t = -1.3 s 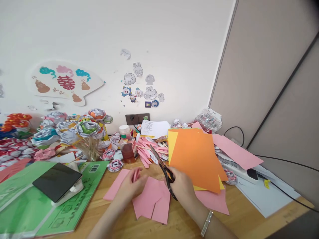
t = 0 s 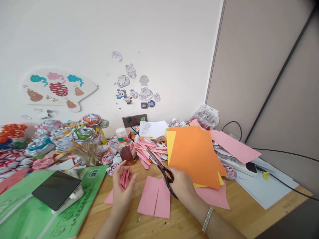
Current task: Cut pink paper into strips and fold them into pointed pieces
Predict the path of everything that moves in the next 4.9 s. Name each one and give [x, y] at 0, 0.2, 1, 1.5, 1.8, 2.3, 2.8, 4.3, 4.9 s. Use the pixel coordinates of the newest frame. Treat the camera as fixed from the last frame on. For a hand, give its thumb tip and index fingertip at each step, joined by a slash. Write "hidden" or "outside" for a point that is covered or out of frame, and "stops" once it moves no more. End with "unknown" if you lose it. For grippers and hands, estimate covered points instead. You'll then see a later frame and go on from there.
black-handled scissors: [163, 171] [163, 171] [163, 170] [164, 173] [160, 174] [170, 165] [170, 165] [155, 192] [155, 191]
folded pink paper: [125, 178] [133, 176] [126, 177] [111, 194] stops
slit pink paper sheets: [155, 197] [155, 197] [155, 197] [155, 197] [157, 196] [158, 177] [158, 182] hidden hidden
left hand: [137, 173]/[128, 161] [139, 173]/[135, 162] [130, 172]/[117, 163] [147, 186]/[142, 186] [148, 187]/[143, 184] [146, 175]/[146, 179] [152, 177]/[155, 177] [132, 163]/[132, 171] [135, 164]/[135, 172]
right hand: [169, 177]/[165, 173] [169, 178]/[165, 172] [170, 178]/[166, 173] [170, 179]/[169, 180] [168, 181]/[163, 177] [169, 173]/[165, 163] [166, 175]/[164, 166] [151, 208]/[147, 194] [151, 209]/[147, 196]

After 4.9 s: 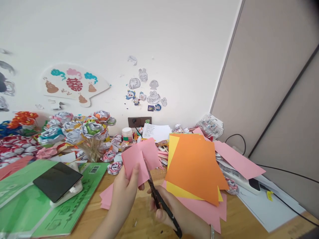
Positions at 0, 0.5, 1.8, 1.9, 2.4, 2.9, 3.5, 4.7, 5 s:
black-handled scissors: [157, 196] [156, 194] [157, 195] [158, 194] [158, 193] [160, 190] [161, 189] [163, 184] [168, 179]
slit pink paper sheets: [140, 161] [139, 161] [140, 161] [144, 162] [144, 162] [150, 167] [154, 173] [152, 173] [123, 164]
left hand: [140, 165]/[139, 174] [140, 165]/[138, 173] [142, 162]/[139, 162] [144, 163]/[141, 163] [146, 164]/[143, 165] [151, 168]/[149, 171] [155, 173]/[153, 178] [157, 174]/[155, 183] [130, 163]/[131, 164]
right hand: [152, 214]/[148, 199] [155, 214]/[147, 197] [153, 209]/[152, 200] [155, 206]/[152, 199] [153, 203]/[153, 200] [153, 195]/[157, 200] [157, 188]/[154, 196] [159, 184]/[158, 192] [168, 174]/[161, 183]

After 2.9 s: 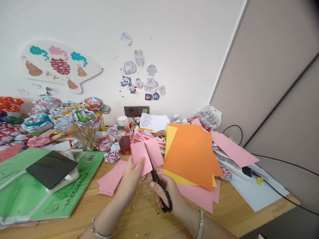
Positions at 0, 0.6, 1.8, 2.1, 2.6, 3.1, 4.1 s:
black-handled scissors: [156, 177] [158, 176] [159, 172] [164, 167] [168, 165] [170, 163] [175, 161]
slit pink paper sheets: [146, 155] [153, 161] [154, 160] [122, 151] [124, 168] [126, 168] [112, 176]
left hand: [147, 156]/[145, 160] [152, 161]/[149, 167] [153, 162]/[152, 170] [126, 152]/[127, 152] [123, 176]/[112, 162] [125, 175]/[113, 164] [146, 161]/[148, 161]
right hand: [150, 182]/[153, 186] [153, 175]/[151, 182] [155, 172]/[154, 179] [165, 162]/[158, 170] [168, 161]/[160, 168] [170, 159]/[163, 166] [184, 167]/[180, 165]

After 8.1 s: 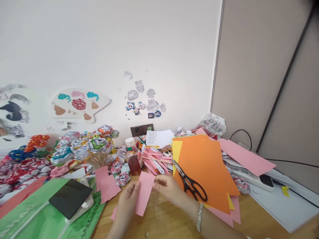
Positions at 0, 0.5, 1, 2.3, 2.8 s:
single pink paper strip: [144, 193] [151, 192] [151, 197] [154, 204] [154, 203]
left hand: [140, 181]/[143, 188] [147, 183]/[151, 187] [154, 190]/[155, 197] [159, 192]/[160, 201] [161, 197]/[161, 201]
right hand: [154, 185]/[152, 187] [157, 180]/[161, 189] [158, 184]/[164, 190] [155, 186]/[157, 189] [156, 187]/[157, 192]

